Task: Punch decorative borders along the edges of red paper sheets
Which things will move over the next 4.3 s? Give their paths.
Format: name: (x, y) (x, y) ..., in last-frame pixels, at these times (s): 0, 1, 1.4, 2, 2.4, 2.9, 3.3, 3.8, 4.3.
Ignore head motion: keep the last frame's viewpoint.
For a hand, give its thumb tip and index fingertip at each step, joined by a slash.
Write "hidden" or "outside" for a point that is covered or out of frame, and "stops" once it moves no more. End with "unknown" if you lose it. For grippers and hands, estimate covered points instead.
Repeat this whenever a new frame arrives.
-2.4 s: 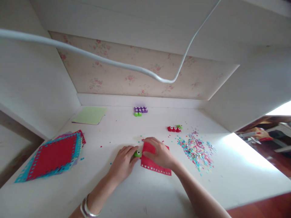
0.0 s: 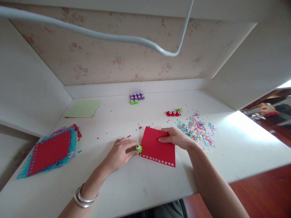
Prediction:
small green craft punch: (139, 148) (139, 150) (139, 150) (139, 150) (142, 152) (142, 154) (142, 156) (131, 152) (143, 150)
left hand: (139, 151)/(140, 145) (137, 153)/(140, 146) (137, 153)/(141, 147) (139, 152)/(141, 145) (142, 148)/(143, 148) (143, 147)/(139, 150) (144, 149)/(140, 153) (131, 155)/(134, 148) (141, 151)/(142, 139)
right hand: (159, 140)/(157, 138) (152, 147)/(148, 138) (152, 147)/(149, 138) (152, 147)/(149, 138) (152, 147)/(149, 139) (152, 148)/(149, 140) (153, 148)/(150, 140) (153, 147)/(150, 139) (144, 155)/(139, 148)

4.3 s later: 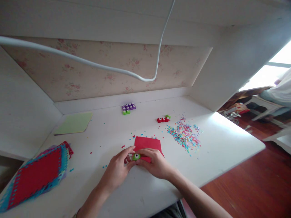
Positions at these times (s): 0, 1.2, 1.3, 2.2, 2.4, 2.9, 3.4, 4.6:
small green craft punch: (136, 157) (163, 115) stops
left hand: (135, 160)/(135, 147) (128, 156)/(133, 154) (126, 156)/(132, 154) (124, 161)/(132, 159) (127, 158)/(133, 157) (130, 156)/(134, 157) (130, 156)/(134, 156) (130, 158)/(133, 160)
right hand: (138, 163)/(133, 156) (163, 114)/(163, 112) (162, 114)/(163, 111) (136, 160)/(132, 154) (137, 160)/(133, 153) (137, 160)/(133, 157) (137, 160)/(133, 159) (136, 164)/(132, 160)

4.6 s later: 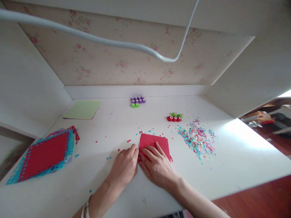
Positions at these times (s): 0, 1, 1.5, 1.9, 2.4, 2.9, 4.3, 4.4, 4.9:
red paper sheet with punched border: (155, 148) (153, 153) (153, 153) (153, 153) (155, 153) (157, 155) stops
small green craft punch: (137, 105) (137, 105) (137, 105) (137, 105) (135, 117) (132, 134) (138, 150) stops
left hand: (135, 155)/(138, 157) (142, 158)/(140, 160) (128, 131)/(131, 129) (134, 109)/(137, 106) (135, 109)/(140, 110) (131, 134)/(136, 131) (136, 151)/(141, 147) stops
right hand: (141, 162)/(138, 157) (147, 156)/(145, 158) (197, 136)/(193, 130) (163, 134)/(159, 132) (157, 144)/(157, 136) (163, 140)/(159, 141) stops

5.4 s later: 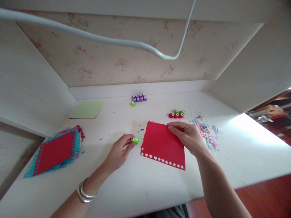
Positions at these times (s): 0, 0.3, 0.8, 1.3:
red paper sheet with punched border: (163, 144) (156, 150) (158, 150) (159, 150)
right hand: (169, 127)/(166, 127) (159, 133)/(157, 135) stops

